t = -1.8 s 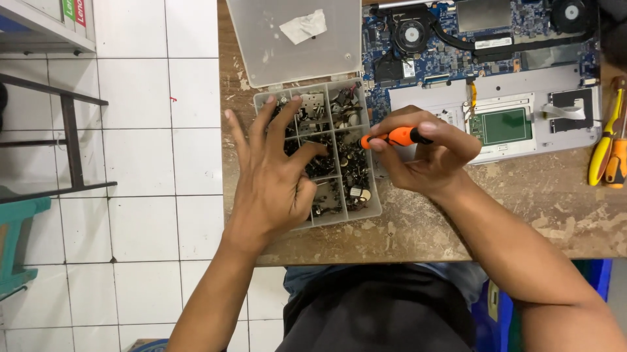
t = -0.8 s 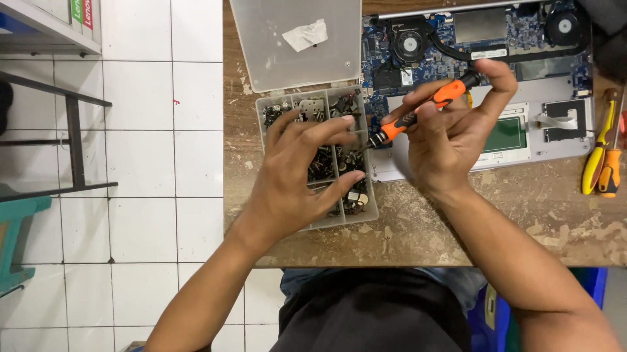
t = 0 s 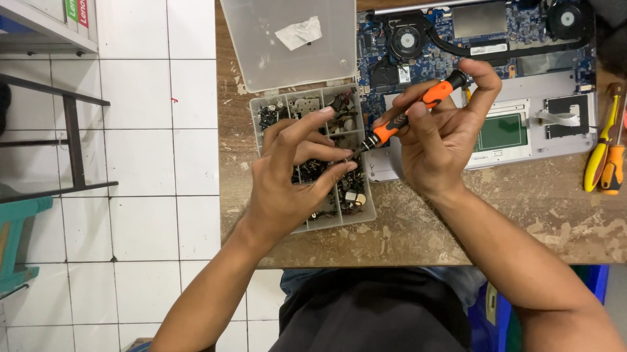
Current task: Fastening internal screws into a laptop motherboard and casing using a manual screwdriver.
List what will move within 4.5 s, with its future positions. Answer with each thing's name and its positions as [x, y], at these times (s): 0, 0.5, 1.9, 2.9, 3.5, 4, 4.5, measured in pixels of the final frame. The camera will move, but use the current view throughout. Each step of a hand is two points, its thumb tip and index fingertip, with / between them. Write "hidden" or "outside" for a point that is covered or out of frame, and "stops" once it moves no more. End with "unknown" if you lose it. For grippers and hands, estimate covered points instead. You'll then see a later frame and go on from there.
orange and black precision screwdriver: [413, 110] [410, 113] [415, 138] [402, 140] [399, 144] [392, 148] [402, 150]
left hand: [357, 168]/[326, 115] [346, 165]/[344, 162] [352, 192]/[345, 164] [329, 197]/[346, 175] [319, 187]/[336, 155] [312, 185]/[330, 159] [258, 189]/[275, 154]
right hand: [415, 104]/[461, 71] [413, 109]/[456, 77] [408, 132]/[458, 110] [388, 141]/[435, 125] [381, 145]/[429, 129] [371, 151]/[421, 140] [392, 154]/[445, 139]

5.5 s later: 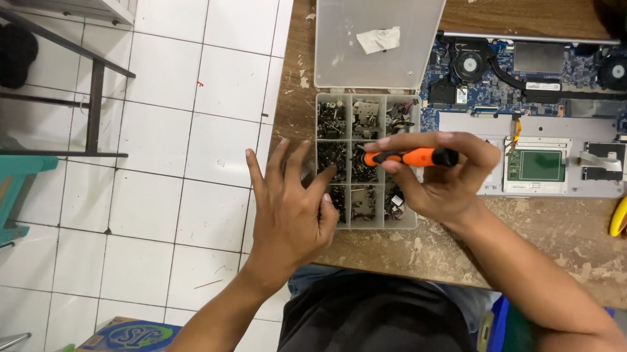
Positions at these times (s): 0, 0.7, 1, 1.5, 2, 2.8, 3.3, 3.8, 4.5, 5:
orange and black precision screwdriver: [407, 157] [367, 141] [370, 140] [401, 120] [405, 121] [407, 120] [409, 128] [417, 147] [378, 154] [359, 153]
left hand: [325, 198]/[334, 163] [334, 204]/[325, 162] [332, 202]/[329, 164] [351, 180]/[331, 149] [351, 172]/[340, 147] [354, 178]/[324, 138] [356, 174]/[342, 152] [315, 160]/[332, 152] [316, 180]/[326, 159] [311, 178]/[322, 148]
right hand: [386, 168]/[438, 147] [351, 147]/[379, 119] [355, 146]/[385, 120] [400, 114]/[432, 90] [403, 115]/[433, 90] [403, 113]/[436, 90] [400, 128]/[438, 104] [405, 149]/[455, 137] [369, 157]/[398, 150] [345, 159]/[365, 139]

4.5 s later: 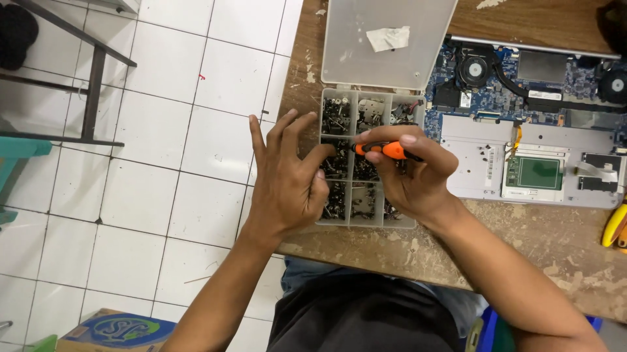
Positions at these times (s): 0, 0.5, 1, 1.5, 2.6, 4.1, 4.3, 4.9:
orange and black precision screwdriver: [386, 150] [366, 149] [408, 124] [419, 118] [422, 120] [422, 144] [420, 147] [393, 160]
left hand: [320, 174]/[330, 154] [315, 172]/[327, 143] [330, 172]/[329, 146] [361, 167]/[343, 134] [356, 162]/[335, 124] [329, 183]/[333, 181] [326, 178]/[341, 159] [317, 178]/[331, 161]
right hand: [375, 153]/[407, 145] [350, 154]/[373, 134] [403, 124]/[445, 98] [422, 109]/[462, 83] [421, 113]/[465, 89] [410, 143]/[459, 133] [409, 147]/[459, 138] [377, 167]/[419, 160]

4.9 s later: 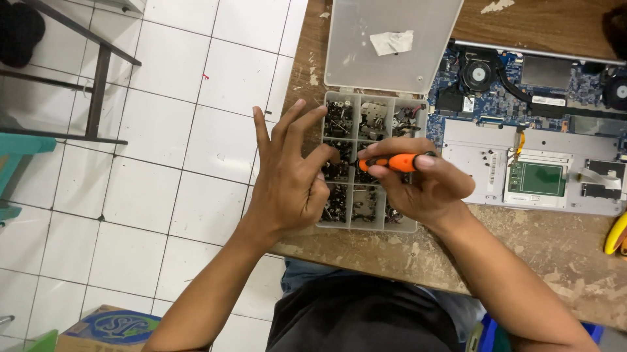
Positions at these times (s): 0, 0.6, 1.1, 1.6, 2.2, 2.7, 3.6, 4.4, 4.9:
orange and black precision screwdriver: [394, 163] [360, 159] [410, 127] [419, 121] [421, 122] [419, 124] [425, 130] [424, 143] [407, 155]
clear plastic screw organizer box with hinged lid: [373, 119] [373, 119] [373, 119] [373, 119] [373, 119] [373, 119] [373, 119] [370, 152] [369, 155]
left hand: [318, 180]/[332, 162] [312, 180]/[330, 156] [343, 180]/[344, 158] [363, 175]/[353, 155] [366, 178]/[347, 152] [370, 179]/[349, 151] [356, 172]/[348, 168] [319, 198]/[326, 152] [347, 188]/[327, 153]
right hand: [377, 170]/[419, 164] [345, 168]/[366, 155] [406, 125]/[451, 96] [424, 111]/[461, 84] [423, 112]/[462, 82] [420, 114]/[458, 86] [419, 125]/[463, 100] [414, 145]/[442, 130] [394, 158]/[422, 144]

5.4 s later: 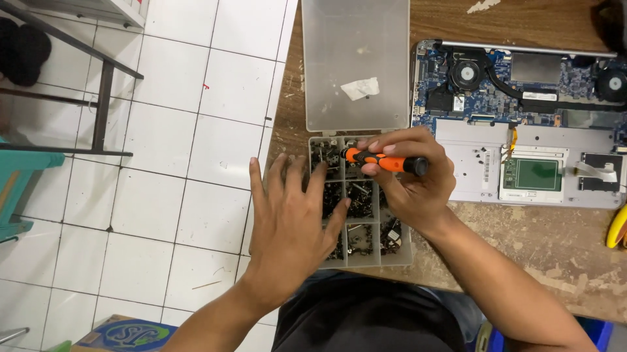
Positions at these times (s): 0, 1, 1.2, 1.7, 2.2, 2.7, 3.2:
orange and black precision screwdriver: [382, 160] [373, 157] [366, 154] [368, 144] [390, 129] [393, 128] [397, 127]
left hand: [349, 198]/[323, 164] [357, 193]/[330, 156] [356, 195]/[329, 155] [349, 189]/[321, 167] [327, 161]/[305, 164] [334, 162]/[305, 159] [331, 160]/[315, 146]
right hand: [368, 167]/[391, 153] [360, 161]/[379, 150] [351, 161]/[369, 150] [358, 148]/[377, 137] [394, 124]/[418, 109] [397, 120]/[423, 108] [401, 119]/[426, 106]

